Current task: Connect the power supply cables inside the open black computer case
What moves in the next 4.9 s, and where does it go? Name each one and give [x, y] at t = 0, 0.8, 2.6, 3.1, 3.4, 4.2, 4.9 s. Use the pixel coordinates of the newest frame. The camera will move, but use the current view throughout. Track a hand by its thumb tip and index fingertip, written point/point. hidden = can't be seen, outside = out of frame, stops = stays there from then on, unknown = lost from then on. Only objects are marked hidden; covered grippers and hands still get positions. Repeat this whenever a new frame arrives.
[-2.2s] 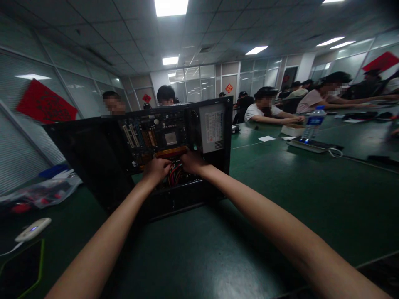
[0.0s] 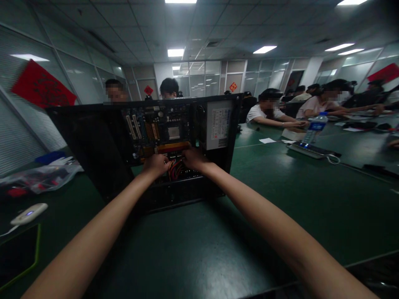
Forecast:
open black computer case: [161, 152] [160, 153] [256, 148] [254, 148] [251, 146] [218, 146] [151, 157]
multicolored power cable bundle: [176, 169] [168, 174] stops
left hand: [174, 162]/[169, 166] [161, 178]/[156, 176] [274, 172]/[270, 168] [279, 179]/[277, 172] unknown
right hand: [184, 159]/[182, 159] [185, 178]/[187, 171] unknown

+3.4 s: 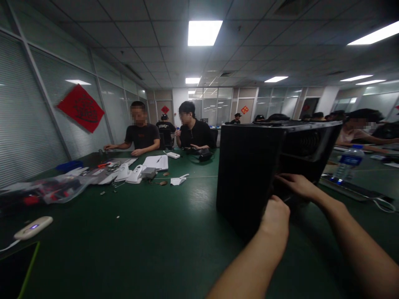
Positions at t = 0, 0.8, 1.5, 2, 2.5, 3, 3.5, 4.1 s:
open black computer case: [274, 177] [238, 176] [165, 184] [168, 185] stops
multicolored power cable bundle: [180, 204] [180, 204] [180, 204] [180, 204] [182, 202] [189, 208] [195, 202] [209, 201]
right hand: [278, 176]/[275, 179] [240, 194]/[247, 205] [185, 214]/[194, 219] [185, 211]/[186, 207] [189, 214]/[193, 213] [186, 170]/[185, 181] [189, 193]/[189, 201] [203, 181]/[194, 182]

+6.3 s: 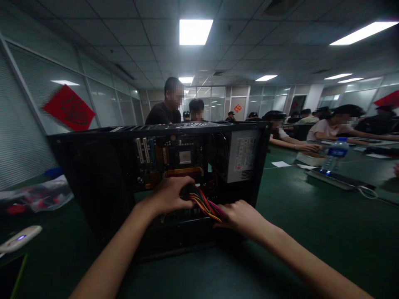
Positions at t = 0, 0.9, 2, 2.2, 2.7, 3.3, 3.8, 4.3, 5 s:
open black computer case: [167, 184] [160, 193] [163, 190] stops
multicolored power cable bundle: [204, 204] [187, 215] [186, 204] [186, 204] [182, 205] stops
left hand: [191, 203]/[195, 187] [173, 216]/[181, 205] [177, 190]/[180, 192] [178, 192]/[183, 190] [175, 192]/[177, 192] [174, 191]/[174, 191] [175, 191]/[175, 193] stops
right hand: [216, 228]/[219, 214] [213, 221]/[214, 213] [198, 191]/[192, 190] [197, 191]/[192, 191] [196, 192]/[192, 193] [196, 194]/[192, 193] [195, 196]/[193, 195] [193, 197]/[192, 194] [186, 191]/[183, 191]

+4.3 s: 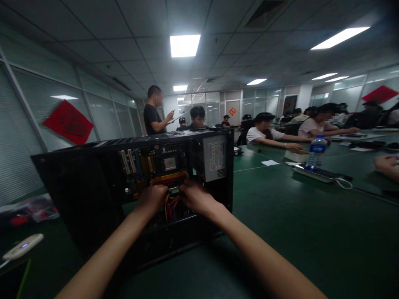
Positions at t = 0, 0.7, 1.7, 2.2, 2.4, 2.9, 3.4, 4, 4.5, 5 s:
left hand: [166, 193]/[167, 197] [167, 194]/[166, 198] [168, 194]/[166, 197] [168, 194]/[167, 196] [168, 193]/[167, 197] [170, 192]/[170, 195] [169, 192]/[169, 196] [169, 192]/[171, 195] [170, 192]/[169, 196] [163, 188]/[163, 188]
right hand: [183, 197]/[182, 195] [177, 193]/[175, 193] [177, 191]/[177, 190] [177, 189]/[177, 189] [177, 188]/[177, 189] [177, 189]/[176, 189] [182, 190]/[178, 189] [182, 190]/[178, 190] [183, 190]/[178, 190] [183, 186]/[179, 187]

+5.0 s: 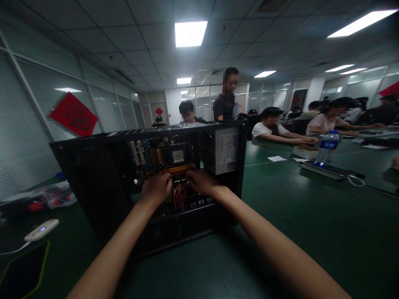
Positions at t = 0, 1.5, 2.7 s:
left hand: [171, 180]/[171, 180] [158, 177]/[162, 170] [160, 181]/[163, 173]
right hand: [190, 178]/[187, 179] [200, 173]/[191, 165] [200, 175]/[191, 167]

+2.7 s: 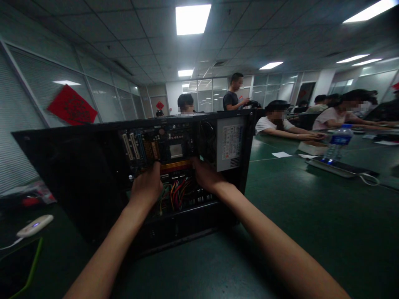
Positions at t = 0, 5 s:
open black computer case: [156, 175] [228, 165]
right hand: [199, 172]/[189, 163] [238, 179]/[235, 188]

